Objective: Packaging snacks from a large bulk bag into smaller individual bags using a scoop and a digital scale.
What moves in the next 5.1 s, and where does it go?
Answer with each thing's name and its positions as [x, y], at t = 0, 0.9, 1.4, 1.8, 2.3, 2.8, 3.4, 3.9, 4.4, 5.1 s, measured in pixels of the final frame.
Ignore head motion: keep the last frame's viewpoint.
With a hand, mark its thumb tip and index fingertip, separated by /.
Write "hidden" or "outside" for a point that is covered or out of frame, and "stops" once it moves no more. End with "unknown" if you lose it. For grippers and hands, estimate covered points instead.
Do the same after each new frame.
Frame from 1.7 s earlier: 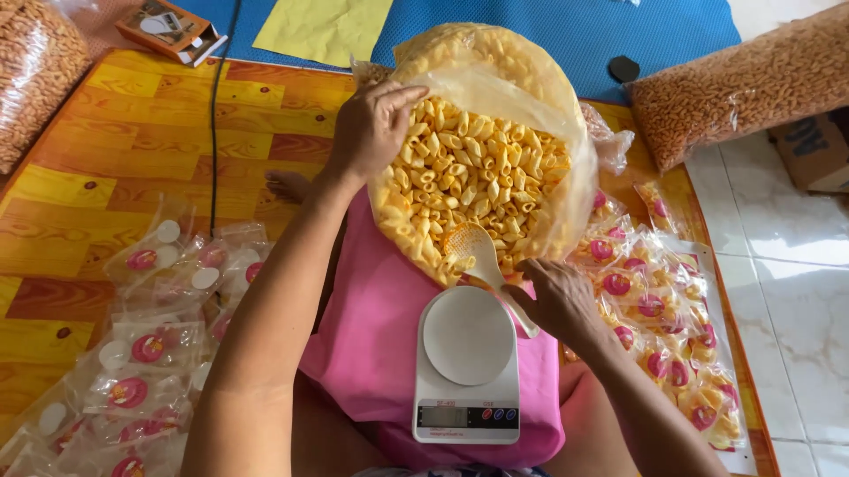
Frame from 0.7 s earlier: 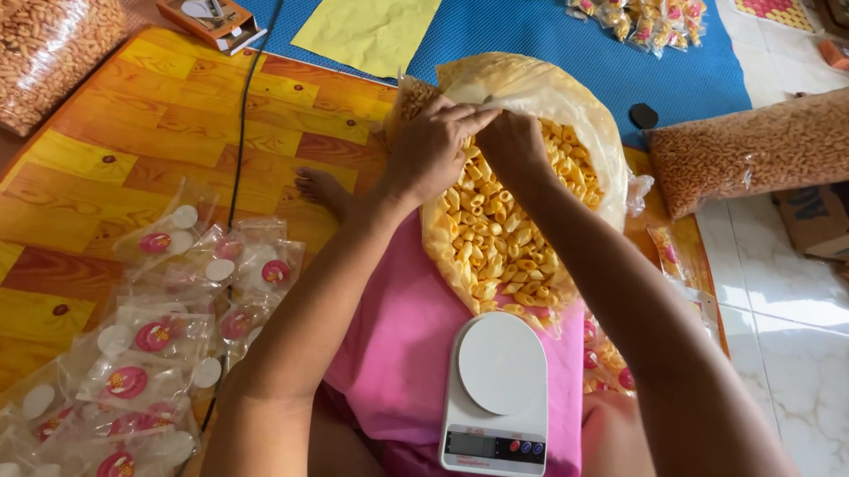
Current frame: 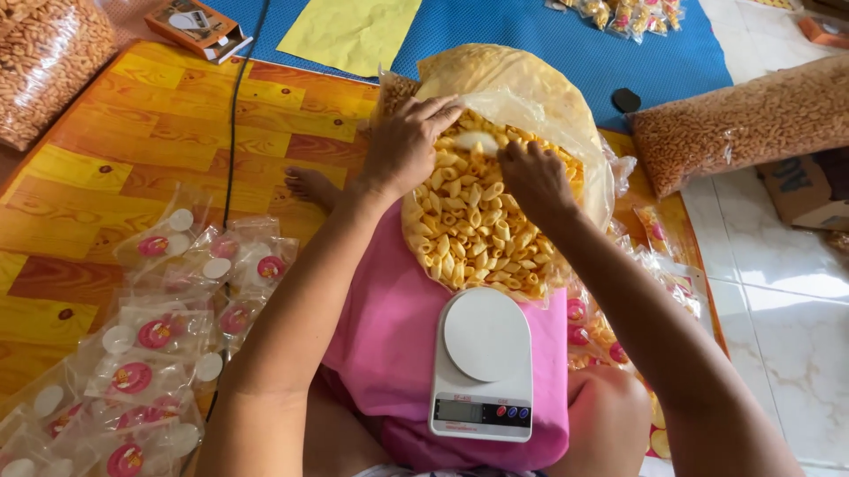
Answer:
large clear bulk bag of yellow snacks: [501, 170] [502, 170] [496, 177] [495, 202] stops
white plastic scoop: [480, 143] [520, 165] [545, 178] [553, 228] stops
small clear pouch with round pink sticker: [133, 378] [133, 378] [133, 378] [133, 378] [133, 378] [123, 391] [134, 406] [436, 360] [524, 361] [478, 419]
left hand: [430, 137]/[465, 107] [431, 147]/[491, 108] [431, 145]/[493, 109] [354, 200]/[328, 151] [248, 397]/[227, 371] [207, 367]/[174, 358] [176, 412]/[162, 389] [377, 364]/[364, 341] [526, 462]/[479, 350] [491, 436]/[449, 359]
right hand: [515, 169]/[510, 158] [589, 173]/[591, 163] [561, 218]/[551, 194] [545, 261]/[552, 214] [546, 378]/[552, 347] [537, 378]/[538, 357] [542, 379]/[542, 359] [501, 372]/[521, 294] [561, 333]/[582, 310] [505, 378]/[504, 349]

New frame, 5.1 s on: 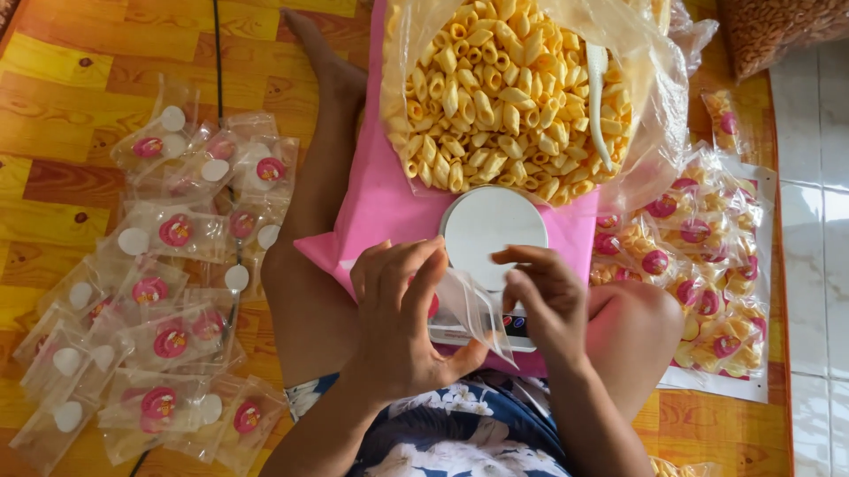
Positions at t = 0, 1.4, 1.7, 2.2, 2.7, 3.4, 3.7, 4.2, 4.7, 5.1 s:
white plastic scoop: [597, 103] [597, 103] [597, 103] [597, 103] [593, 62] [609, 68] [594, 152] [562, 146] [580, 153] [554, 155]
small clear pouch with round pink sticker: [462, 307] [450, 337] [453, 340] [428, 325] [359, 266] [376, 189] [395, 155] [448, 133] [461, 138] [457, 137]
left hand: [489, 331]/[443, 250] [455, 364]/[472, 282] [396, 341]/[440, 279] [450, 343]/[441, 284] [436, 295]/[415, 212] [444, 239]/[412, 165] [436, 220]/[413, 150] [475, 207]/[446, 130] [473, 197]/[464, 121] [488, 191]/[466, 113]
right hand: [511, 278]/[513, 248] [491, 363]/[487, 359] [480, 373]/[479, 357] [516, 310]/[508, 283] [590, 110]/[594, 100] [627, 120]/[633, 112] [653, 187]/[647, 180] [590, 185]/[587, 168] [619, 206]/[616, 188] [608, 218]/[598, 199]

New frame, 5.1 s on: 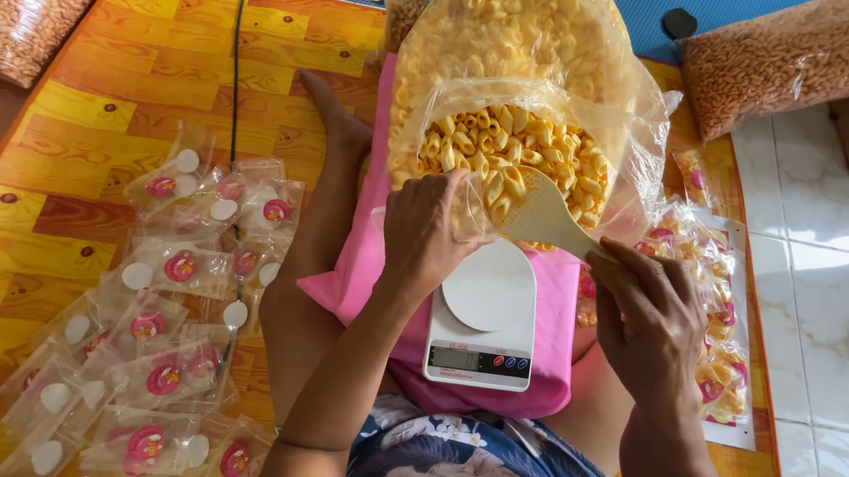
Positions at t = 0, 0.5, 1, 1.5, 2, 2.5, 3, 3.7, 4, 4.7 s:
white plastic scoop: [550, 220] [529, 209] [575, 224] [535, 191] [564, 201] [557, 206] [528, 203] [552, 220] [538, 200] [557, 197]
small clear pouch with round pink sticker: [466, 209] [464, 202] [453, 216] [457, 222] [464, 218] [471, 204] [471, 198] [461, 216] [456, 223] [464, 220]
left hand: [489, 240]/[470, 170] [485, 230]/[460, 156] [464, 233]/[454, 172] [514, 259]/[457, 174] [498, 247]/[466, 178] [501, 234]/[468, 165] [508, 226]/[462, 157] [495, 245]/[450, 163] [498, 253]/[445, 172] [497, 261]/[462, 180]
right hand: [601, 273]/[591, 255] [578, 277]/[572, 246] [617, 254]/[614, 243] [561, 224]/[558, 214] [600, 235]/[598, 226] [595, 254]/[591, 239] [578, 256]/[566, 251] [595, 246]/[592, 236] [572, 228]/[571, 221] [595, 236]/[593, 227]

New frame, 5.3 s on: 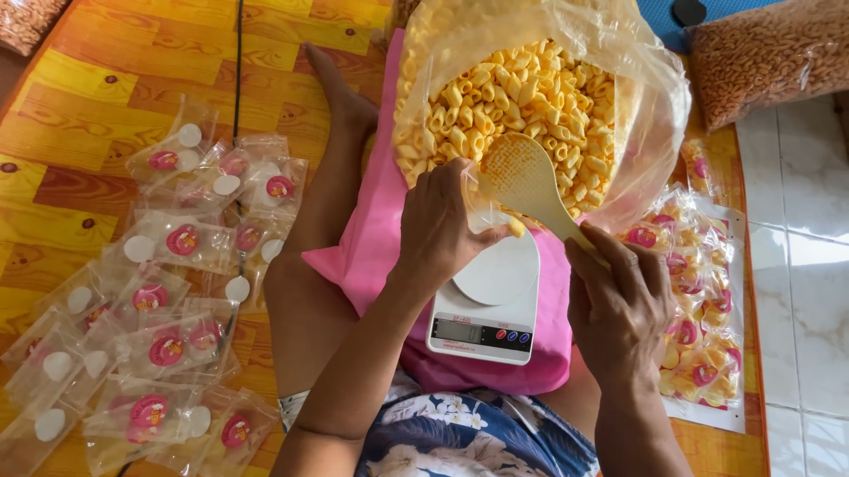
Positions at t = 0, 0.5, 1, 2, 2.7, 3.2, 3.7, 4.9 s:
white plastic scoop: [536, 189] [569, 187] [568, 199] [552, 181] [566, 206] [540, 166] [588, 164] [573, 193]
small clear pouch with round pink sticker: [480, 201] [456, 203] [457, 211] [477, 185] [466, 185] [472, 184] [498, 168] [485, 168]
left hand: [502, 234]/[471, 167] [495, 233]/[447, 162] [496, 243]/[450, 170] [504, 215]/[470, 148] [494, 212]/[459, 148] [506, 214]/[462, 148] [518, 205]/[500, 128] [519, 185]/[496, 136]
right hand: [574, 251]/[569, 241] [617, 236]/[613, 219] [595, 229]/[590, 221] [599, 232]/[592, 220] [598, 229]/[595, 223] [565, 198]/[563, 190] [639, 208]/[639, 196] [615, 201]/[612, 200]

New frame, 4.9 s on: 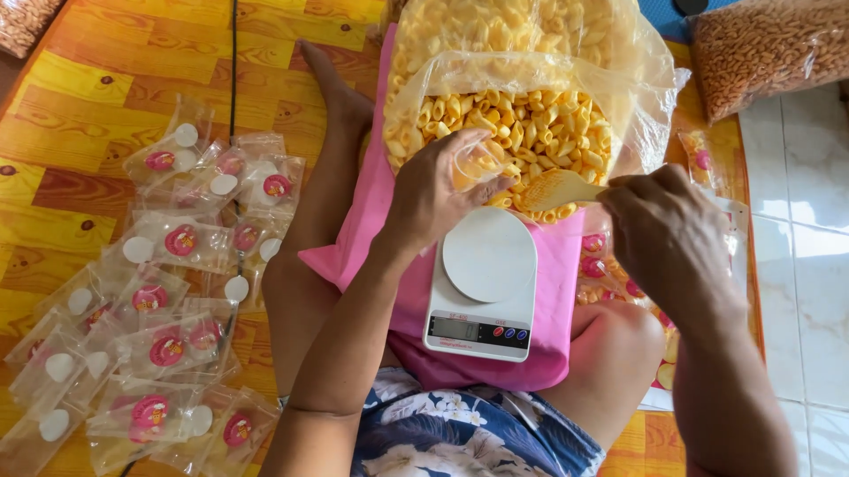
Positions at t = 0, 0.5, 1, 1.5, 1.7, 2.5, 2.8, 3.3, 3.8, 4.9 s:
white plastic scoop: [565, 191] [517, 169] [573, 162] [600, 148] [592, 139] [589, 115] [587, 109] [580, 98] [627, 81] [548, 205]
small clear pouch with round pink sticker: [475, 167] [439, 186] [488, 177] [503, 151] [504, 147] [509, 145] [511, 144] [514, 138] [499, 142] [483, 193]
left hand: [510, 184]/[486, 134] [483, 207]/[457, 143] [514, 208]/[487, 140] [522, 195]/[509, 106] [518, 188]/[508, 106] [524, 187]/[507, 98] [526, 186]/[509, 93] [531, 175]/[513, 89] [531, 176]/[504, 95] [473, 212]/[517, 136]
right hand: [608, 198]/[605, 198] [537, 192]/[533, 188] [614, 197]/[612, 188] [657, 178]/[653, 165] [661, 153]/[651, 150] [665, 94]/[661, 88] [676, 79]/[658, 84] [650, 96]/[646, 100] [720, 83]/[698, 84] [583, 261]/[580, 254]

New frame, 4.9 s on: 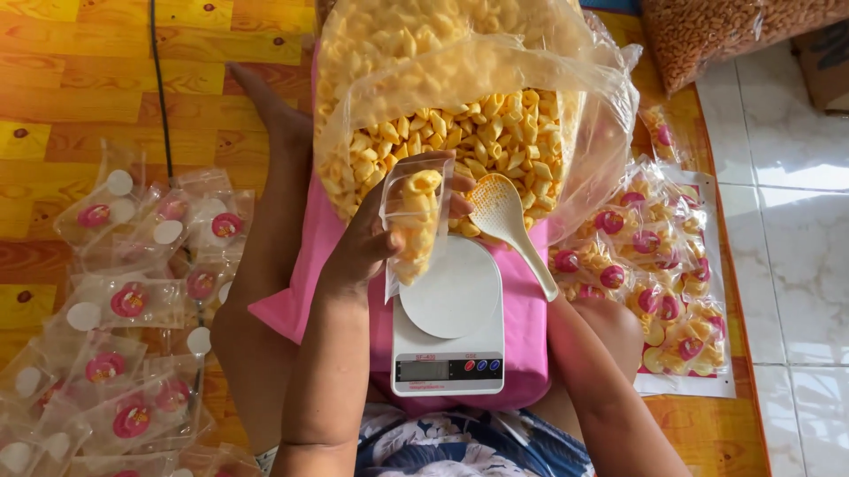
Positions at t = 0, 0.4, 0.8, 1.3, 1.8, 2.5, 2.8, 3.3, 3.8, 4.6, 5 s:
small clear pouch with round pink sticker: [414, 223] [395, 234] [400, 252] [432, 304] [418, 315] [343, 308] [341, 311] [345, 312] [389, 329] [409, 321] [409, 326]
left hand: [401, 251]/[446, 152] [373, 256]/[424, 161] [379, 275]/[440, 186] [425, 305]/[482, 245] [404, 314]/[469, 250] [326, 309]/[379, 224] [293, 322]/[383, 233] [298, 321]/[386, 233] [367, 360]/[446, 272] [400, 326]/[471, 268] [394, 320]/[472, 272]
right hand: [554, 247]/[550, 240] [573, 239]/[571, 235] [593, 227]/[593, 224] [458, 311]/[471, 277] [470, 313]/[483, 282] [383, 357]/[363, 346] [385, 371]/[371, 369] [422, 396]/[407, 387] [468, 396]/[467, 401] [445, 334]/[430, 283] [453, 350]/[434, 286]

